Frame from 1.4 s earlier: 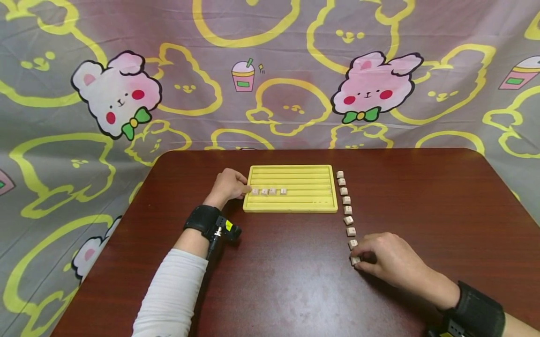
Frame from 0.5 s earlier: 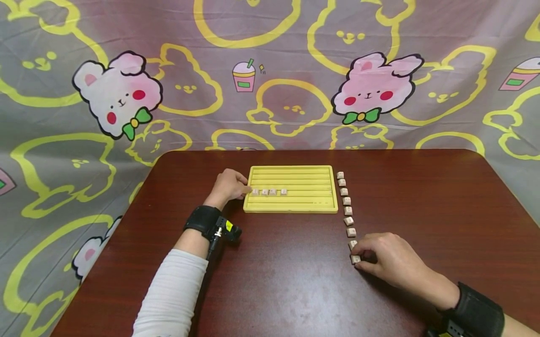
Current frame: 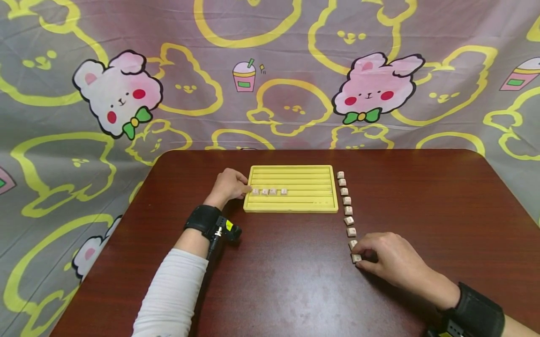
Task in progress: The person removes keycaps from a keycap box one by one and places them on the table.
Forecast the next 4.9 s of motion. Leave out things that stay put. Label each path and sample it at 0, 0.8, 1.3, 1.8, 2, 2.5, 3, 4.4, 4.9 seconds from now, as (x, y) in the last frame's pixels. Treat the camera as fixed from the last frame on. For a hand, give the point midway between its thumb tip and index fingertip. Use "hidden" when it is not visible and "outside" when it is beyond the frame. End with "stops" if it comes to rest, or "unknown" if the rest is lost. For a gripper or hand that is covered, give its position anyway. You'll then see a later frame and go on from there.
right hand: (340, 256) (337, 248) (311, 223) (290, 205) (284, 199) (272, 190) (268, 190) (273, 191) (274, 194)

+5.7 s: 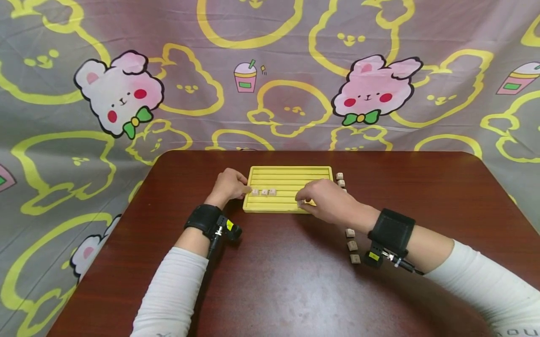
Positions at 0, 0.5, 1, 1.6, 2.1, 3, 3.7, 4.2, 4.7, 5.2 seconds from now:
small beige keycap: (300, 203) (316, 217) (330, 229) (343, 244) (349, 257) (355, 272) stops
right hand: (287, 205) (302, 218) (315, 230) (329, 242) (333, 253) (338, 269) stops

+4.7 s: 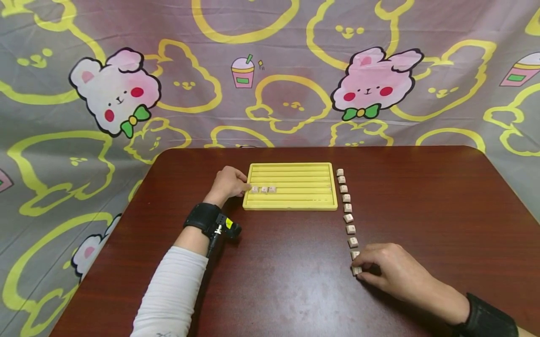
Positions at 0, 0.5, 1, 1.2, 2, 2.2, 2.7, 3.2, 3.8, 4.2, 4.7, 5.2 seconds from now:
right hand: (339, 268) (340, 268) (337, 264) (331, 258) (290, 217) (282, 208) (267, 188) (257, 186) (259, 190) (261, 190) (264, 189) (266, 187)

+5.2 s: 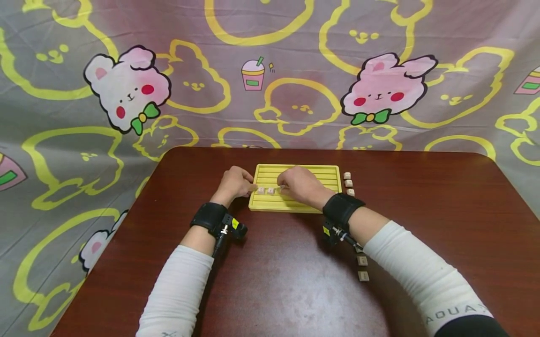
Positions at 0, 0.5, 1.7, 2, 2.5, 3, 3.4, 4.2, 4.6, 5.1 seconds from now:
small beige keycap: (281, 188) (287, 187) (308, 204) (312, 213) (324, 226) (332, 241) (336, 252) (349, 272) (358, 280) (363, 287)
right hand: (273, 189) (273, 189) (294, 205) (297, 213) (307, 224) (315, 239) (320, 251) (331, 269) (340, 277) (344, 285)

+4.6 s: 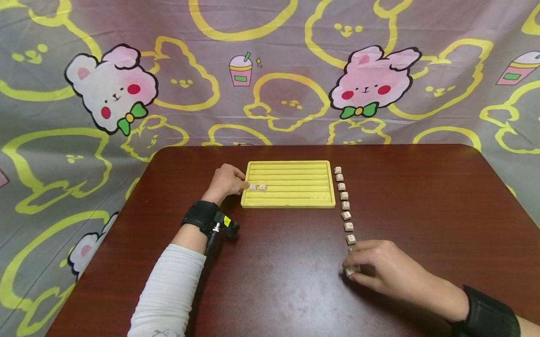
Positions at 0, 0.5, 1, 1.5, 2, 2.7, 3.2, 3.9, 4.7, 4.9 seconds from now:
small beige keycap: (349, 271) (354, 278) (357, 281) stops
right hand: (332, 270) (336, 277) (339, 279) (340, 280) (339, 279) (340, 279) (342, 273) (327, 228) (280, 205) (272, 199)

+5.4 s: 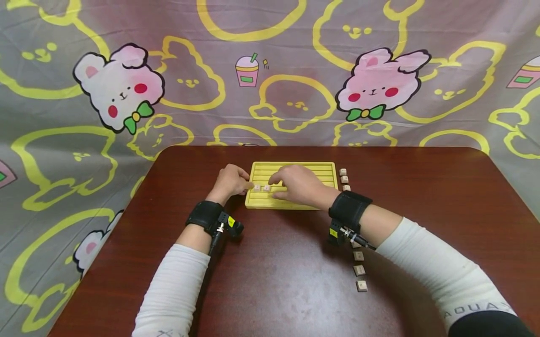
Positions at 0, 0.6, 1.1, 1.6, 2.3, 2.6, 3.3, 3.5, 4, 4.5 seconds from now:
small beige keycap: (267, 188) (266, 188) (266, 188) (266, 188) (268, 188) (271, 187) (283, 192) (289, 196) (301, 211) (310, 222)
right hand: (259, 189) (253, 186) (254, 188) (257, 190) (260, 187) (260, 186) (269, 192) (274, 196) (286, 210) (295, 222)

